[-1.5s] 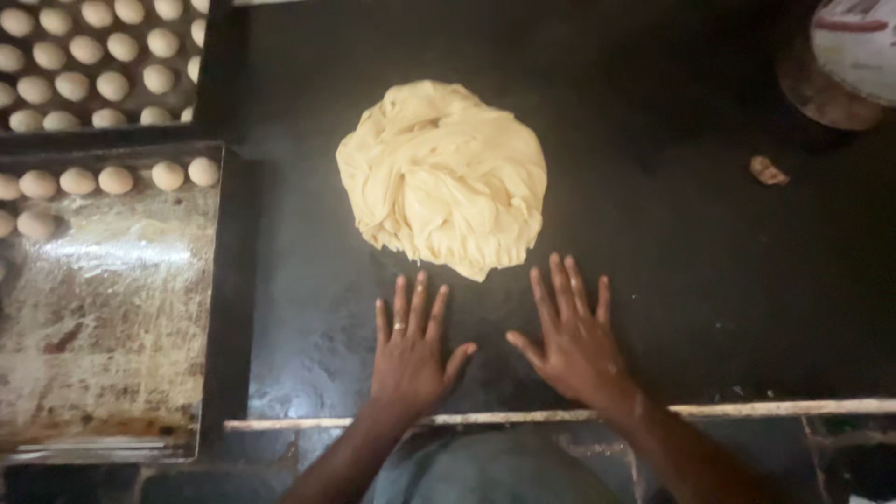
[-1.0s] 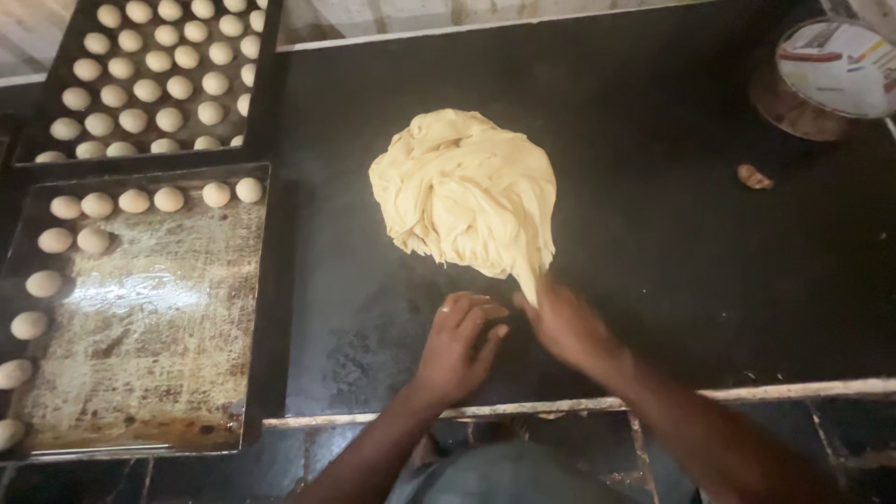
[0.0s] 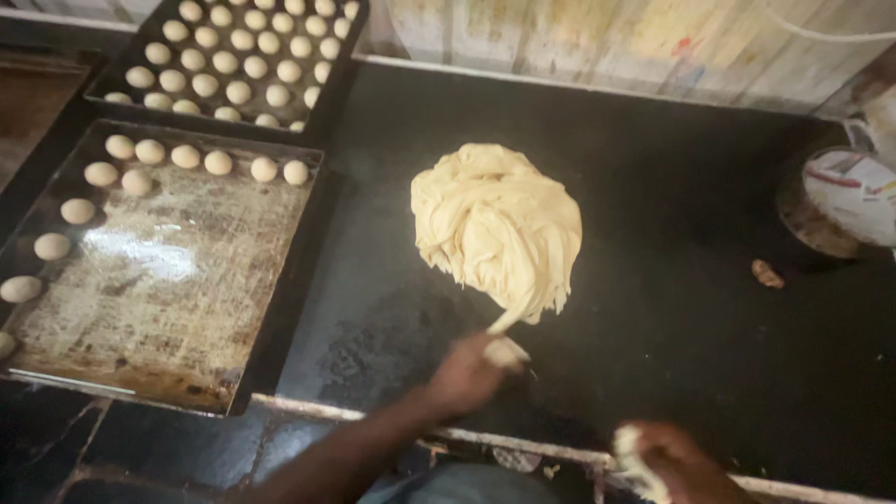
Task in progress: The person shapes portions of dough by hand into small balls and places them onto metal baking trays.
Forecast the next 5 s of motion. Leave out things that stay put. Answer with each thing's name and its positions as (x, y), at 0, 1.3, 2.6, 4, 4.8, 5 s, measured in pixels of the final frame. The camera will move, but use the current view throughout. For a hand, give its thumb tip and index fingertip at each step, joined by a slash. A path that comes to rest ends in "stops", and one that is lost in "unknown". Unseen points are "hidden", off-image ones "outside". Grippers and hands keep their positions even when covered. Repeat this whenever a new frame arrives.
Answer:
small dough ball: (507, 353) hidden hidden hidden (476, 361) (479, 338)
small dough ball: (630, 451) hidden hidden hidden hidden (645, 426)
left hand: (498, 358)/(502, 352) (465, 336)/(445, 320) (432, 361)/(417, 342) (444, 368)/(428, 347) (481, 368)/(485, 344) (489, 348)/(491, 322)
right hand: (613, 433)/(599, 420) (574, 335)/(588, 340) (591, 364)/(608, 363) (596, 373)/(611, 381) (576, 375)/(572, 354) (633, 423)/(626, 411)

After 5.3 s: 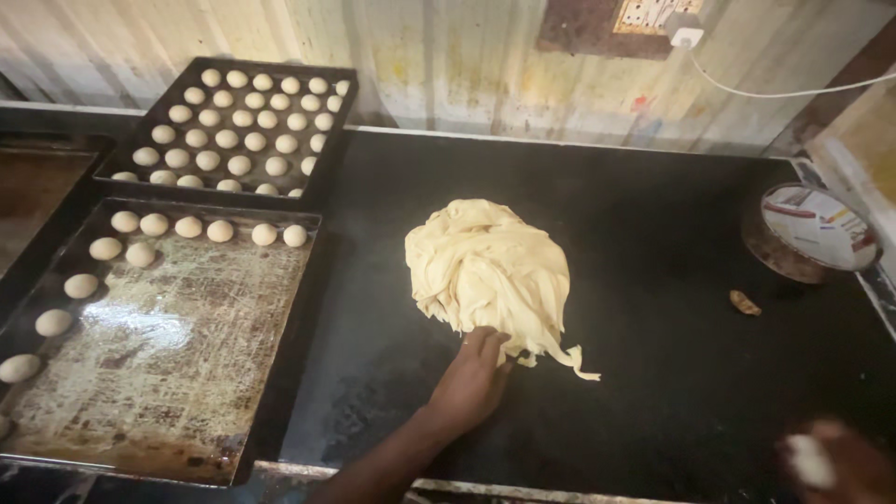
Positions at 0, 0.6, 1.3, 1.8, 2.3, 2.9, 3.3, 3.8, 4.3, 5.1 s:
small dough ball: hidden hidden hidden hidden hidden (457, 406) (479, 443) (168, 362) (175, 313) (184, 249)
small dough ball: (809, 459) hidden hidden hidden hidden (581, 417) (552, 461) (323, 402) (183, 261) (217, 249)
left hand: (508, 366)/(504, 337) (455, 416)/(435, 404) (486, 411)/(469, 392) (488, 427)/(480, 408) (479, 444)/(475, 427) (465, 428)/(464, 404) (485, 458)/(487, 444) (216, 378)/(208, 350) (195, 276)/(188, 256) (224, 336)/(224, 326)
right hand: (724, 413)/(723, 418) (568, 439)/(578, 437) (533, 407)/(548, 409) (538, 414)/(552, 418) (546, 439)/(558, 440) (627, 389)/(616, 386) (536, 471)/(538, 449) (335, 423)/(325, 394) (205, 284)/(198, 256) (533, 371)/(559, 347)

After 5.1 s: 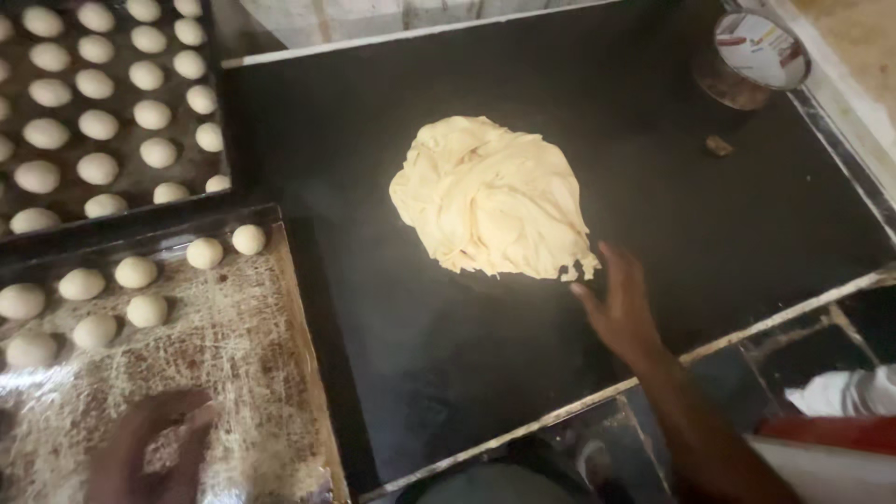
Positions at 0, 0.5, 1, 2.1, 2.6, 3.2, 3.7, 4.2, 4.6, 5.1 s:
small dough ball: hidden hidden (641, 283) hidden hidden hidden hidden hidden hidden (497, 370)
small dough ball: hidden hidden (662, 311) hidden hidden hidden (661, 326) (641, 295) (652, 332) (635, 308)
left hand: (217, 418)/(209, 407) (617, 338)/(625, 292) (663, 284)/(644, 293) (536, 385)/(519, 373) (541, 393)/(527, 375) (504, 390)/(481, 371) (492, 401)/(493, 382) (482, 361)/(465, 346) (500, 392)/(504, 377) (522, 363)/(513, 345)
right hand: (573, 283)/(593, 250) (579, 296)/(568, 288) (655, 292)/(642, 282) (602, 341)/(605, 330) (596, 339)/(591, 328) (613, 322)/(610, 303) (613, 323)/(619, 308) (605, 298)/(611, 284) (609, 325)/(615, 313) (606, 297)/(607, 285)

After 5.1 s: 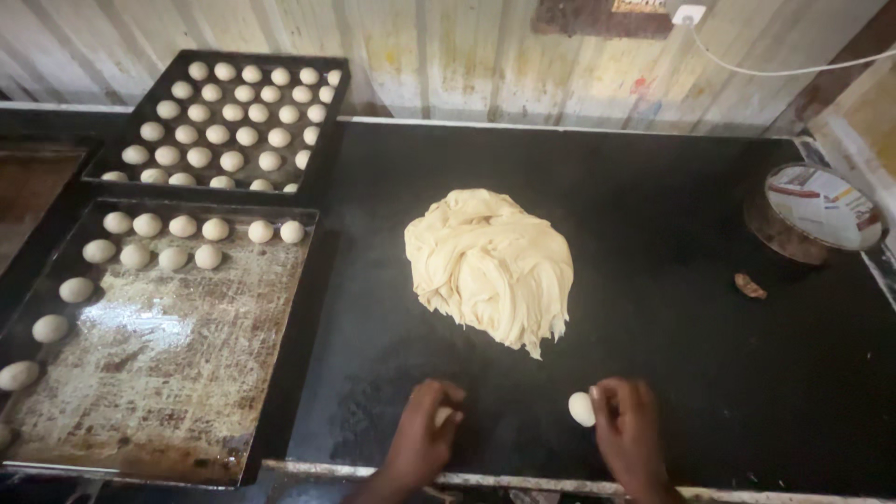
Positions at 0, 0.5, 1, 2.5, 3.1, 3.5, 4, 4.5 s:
small dough ball: (444, 416) (486, 471) hidden hidden (448, 415) stops
small dough ball: (582, 409) (582, 413) (582, 413) (580, 447) (587, 421) (555, 350) (582, 398) hidden
left hand: (465, 417)/(464, 398) (488, 476)/(483, 487) (463, 416)/(447, 416) (445, 432)/(445, 423) (433, 400)/(421, 380) (445, 411)/(436, 395) (423, 400)/(425, 395) (421, 399)/(424, 399)
right hand: (574, 397)/(582, 387) (510, 482)/(502, 470) (532, 359)/(539, 340) (562, 436)/(570, 428) (648, 396)/(639, 396) (555, 364)/(554, 341) (564, 400)/(575, 381) (564, 376)/(576, 379)

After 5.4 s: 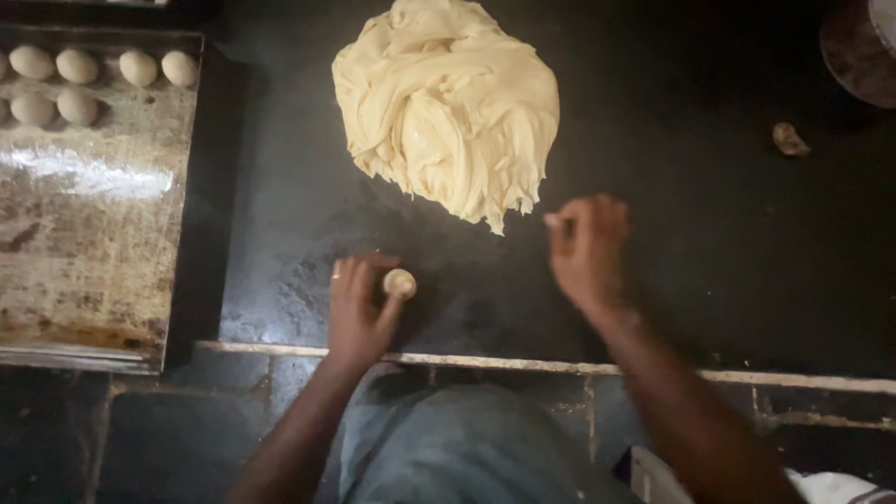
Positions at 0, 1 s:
small dough ball: (399, 284) (123, 198)
left hand: (404, 286)/(393, 267) (127, 212)/(100, 166)
right hand: (545, 233)/(559, 233) (243, 254)/(230, 209)

